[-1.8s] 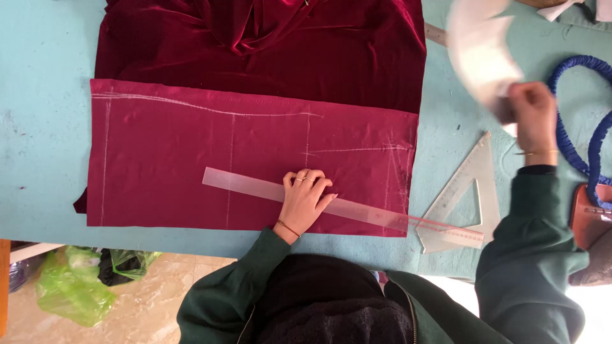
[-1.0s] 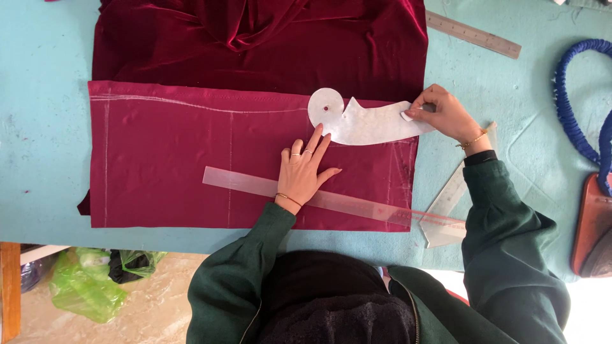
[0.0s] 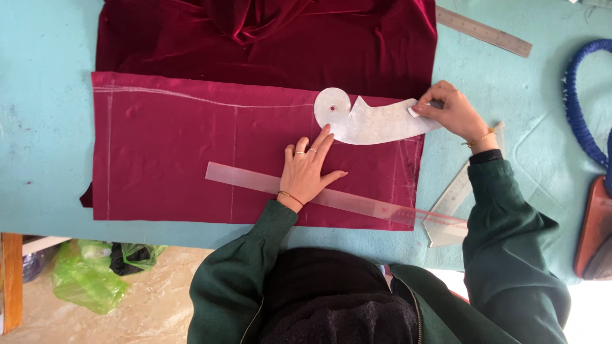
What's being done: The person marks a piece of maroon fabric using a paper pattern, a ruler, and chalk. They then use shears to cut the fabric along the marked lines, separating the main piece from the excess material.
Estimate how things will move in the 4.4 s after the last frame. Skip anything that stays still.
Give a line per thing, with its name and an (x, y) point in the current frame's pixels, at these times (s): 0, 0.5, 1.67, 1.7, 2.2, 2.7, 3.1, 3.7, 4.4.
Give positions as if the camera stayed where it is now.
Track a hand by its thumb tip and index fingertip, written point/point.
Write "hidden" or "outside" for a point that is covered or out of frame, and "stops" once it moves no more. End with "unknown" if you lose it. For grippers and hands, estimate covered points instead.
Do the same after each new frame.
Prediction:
white French curve template: (376, 123) (375, 123) (388, 125) (387, 124) (390, 123) (385, 124) (386, 123) (383, 125) (493, 71)
white tailor's chalk: (413, 112) (412, 110) hidden hidden hidden hidden hidden (417, 118) (527, 98)
left hand: (345, 173)/(332, 134) (345, 171)/(329, 136) (343, 141)/(360, 111) (345, 140)/(359, 111) (352, 143)/(373, 108) (355, 147)/(369, 108) (348, 152)/(367, 109) (349, 148)/(364, 107) (330, 213)/(322, 195)
right hand: (415, 110)/(418, 106) (414, 110)/(418, 106) (313, 137)/(312, 141) (313, 138)/(311, 142) (326, 149)/(324, 151) (374, 154)/(373, 158) (440, 137)/(440, 144) (420, 120)/(423, 116) (525, 97)/(533, 101)

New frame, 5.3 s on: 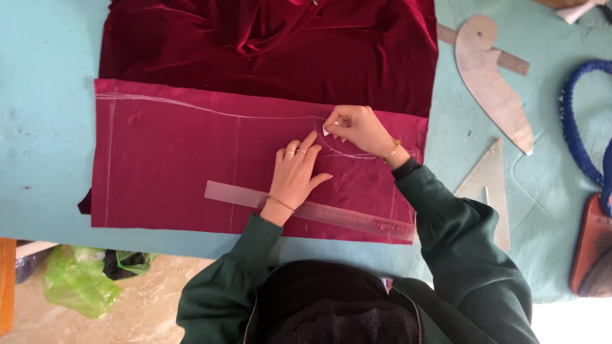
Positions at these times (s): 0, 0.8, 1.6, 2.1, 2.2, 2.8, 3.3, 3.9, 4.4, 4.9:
long clear plastic ruler: (346, 218) (346, 218) (352, 232) (327, 274) (326, 280) (378, 292) (400, 297) stops
white tailor's chalk: (327, 130) (329, 94) (358, 249) (325, 287) (317, 292) (367, 312) (389, 317) (389, 312) (389, 308) (433, 226)
left hand: (327, 176)/(319, 147) (324, 176)/(318, 147) (317, 235)/(315, 219) (307, 273)/(308, 252) (309, 281)/(310, 258) (374, 258)/(397, 231) (393, 262)/(410, 227) (395, 254)/(409, 228) stops
right hand: (327, 132)/(326, 128) (332, 93)/(332, 91) (353, 252)/(361, 250) (317, 289)/(327, 289) (312, 292)/(320, 292) (370, 309)/(372, 307) (393, 316)/(391, 315) (392, 314)/(390, 313) (391, 309)/(391, 309) (429, 225)/(432, 223)

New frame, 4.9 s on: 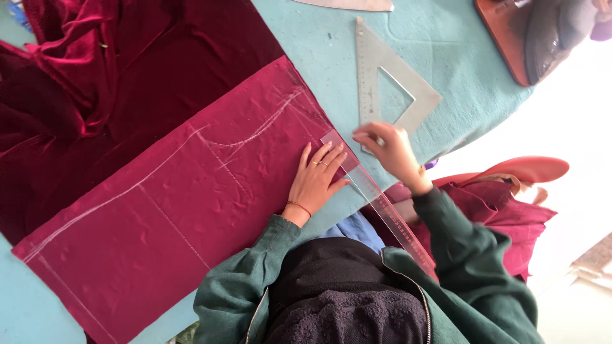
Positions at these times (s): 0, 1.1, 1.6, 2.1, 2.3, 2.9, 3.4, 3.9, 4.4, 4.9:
long clear plastic ruler: (384, 208) (381, 206) (380, 206) (382, 207) (382, 206) (383, 209) (361, 212) (343, 193) (362, 81) (348, 41)
white tailor's chalk: (358, 137) (332, 120) (338, 123) (329, 134) (345, 162) (390, 243) (381, 246) (369, 219) (370, 94) (367, 52)
left hand: (351, 179)/(346, 153) (350, 181)/(348, 153) (350, 180)/(349, 155) (352, 181)/(348, 156) (352, 181)/(349, 156) (352, 181)/(348, 154) (328, 193)/(324, 187) (320, 202)/(316, 198) (286, 209)/(265, 195) (170, 296)/(139, 310)
right hand: (354, 139)/(355, 135) (333, 125)/(331, 120) (339, 126)/(332, 112) (331, 131)/(338, 133) (351, 120)/(356, 122) (391, 241)/(394, 243) (381, 246)/(386, 246) (367, 222)/(370, 219) (371, 95)/(372, 95) (359, 54)/(367, 50)

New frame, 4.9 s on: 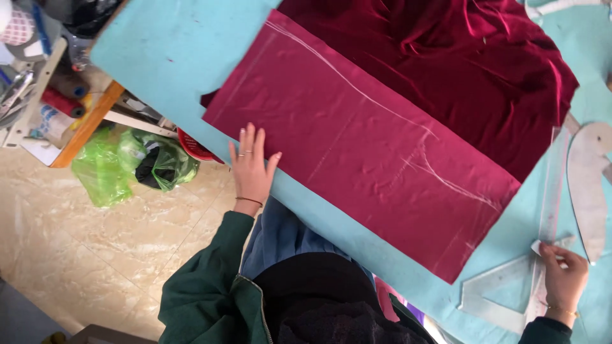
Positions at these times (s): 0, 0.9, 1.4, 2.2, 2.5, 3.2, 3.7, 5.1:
long clear plastic ruler: (548, 229) (532, 228) stops
maroon velvet fabric with chalk lines: (402, 110) (388, 96) (385, 91) (394, 104) (394, 104) (394, 105) (394, 105) (384, 107)
left hand: (279, 153)/(262, 131) (211, 100)/(204, 91) (222, 94)/(211, 81) (284, 114)/(290, 106) (283, 121)/(291, 116) (216, 97)/(209, 82) (299, 149)/(298, 116) (462, 96)/(471, 62)
right hand: (541, 243)/(545, 248) (448, 227)/(465, 227) (431, 214)/(448, 210) (415, 200)/(429, 194) (413, 197)/(426, 193) (410, 201)/(422, 196) (432, 257)/(449, 256) (556, 52)/(573, 46)

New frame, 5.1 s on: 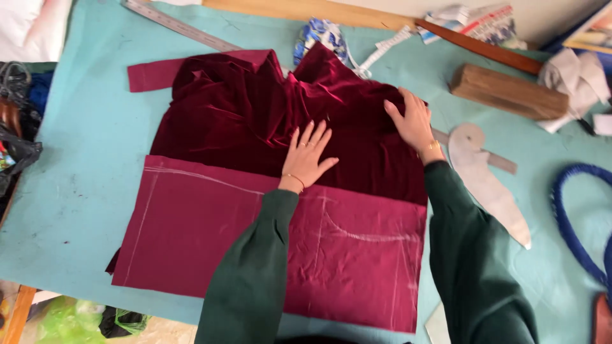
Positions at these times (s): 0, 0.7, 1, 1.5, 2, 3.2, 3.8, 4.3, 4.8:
maroon fabric scrap strip: (163, 74) (163, 74) (163, 74) (163, 74) (163, 74) (178, 76) (190, 52) (156, 100) (183, 125)
large tailor's shears: hidden hidden hidden hidden hidden hidden (244, 67) (182, 13) (326, 100)
left hand: (337, 160)/(330, 130) (338, 160)/(329, 136) (304, 125)/(302, 122) (283, 118)/(258, 98) (247, 91)/(221, 66) (266, 80)/(270, 81) (236, 54)/(237, 51) (190, 24)/(189, 29) (290, 73)/(307, 67)
right hand: (385, 103)/(398, 89) (343, 165)/(339, 154) (403, 112)/(421, 94) (411, 163)/(422, 144) (413, 183)/(422, 163) (415, 205)/(420, 186) (421, 209)/(426, 189) (417, 224)/(422, 204) (447, 299)/(484, 290)

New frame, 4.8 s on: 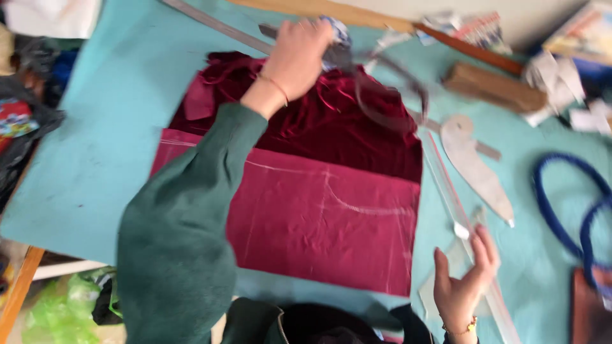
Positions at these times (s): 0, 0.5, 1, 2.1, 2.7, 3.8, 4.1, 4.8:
long clear plastic ruler: (473, 244) (473, 244) (473, 244) (473, 244) (470, 249) (405, 221) (350, 197) (349, 267)
white tailor's chalk: (462, 231) (462, 231) (462, 231) (462, 231) (470, 256) (379, 324) (399, 326) (412, 268)
large tailor's shears: (342, 57) (400, 312) outside (534, 262) (534, 272) stops
left hand: (307, 47)/(322, 42) (384, 286)/(388, 286) (365, 324)/(376, 312) (356, 294)/(357, 287) (347, 295)/(348, 290) (391, 211)/(395, 215) (398, 114)/(412, 98) (360, 264)/(379, 249)
right hand: (441, 250)/(474, 237) outside/(414, 316) outside (516, 275)/(530, 263) (460, 251)/(472, 257) (359, 316)/(363, 316) (389, 317)/(385, 328) (410, 271)/(411, 266)

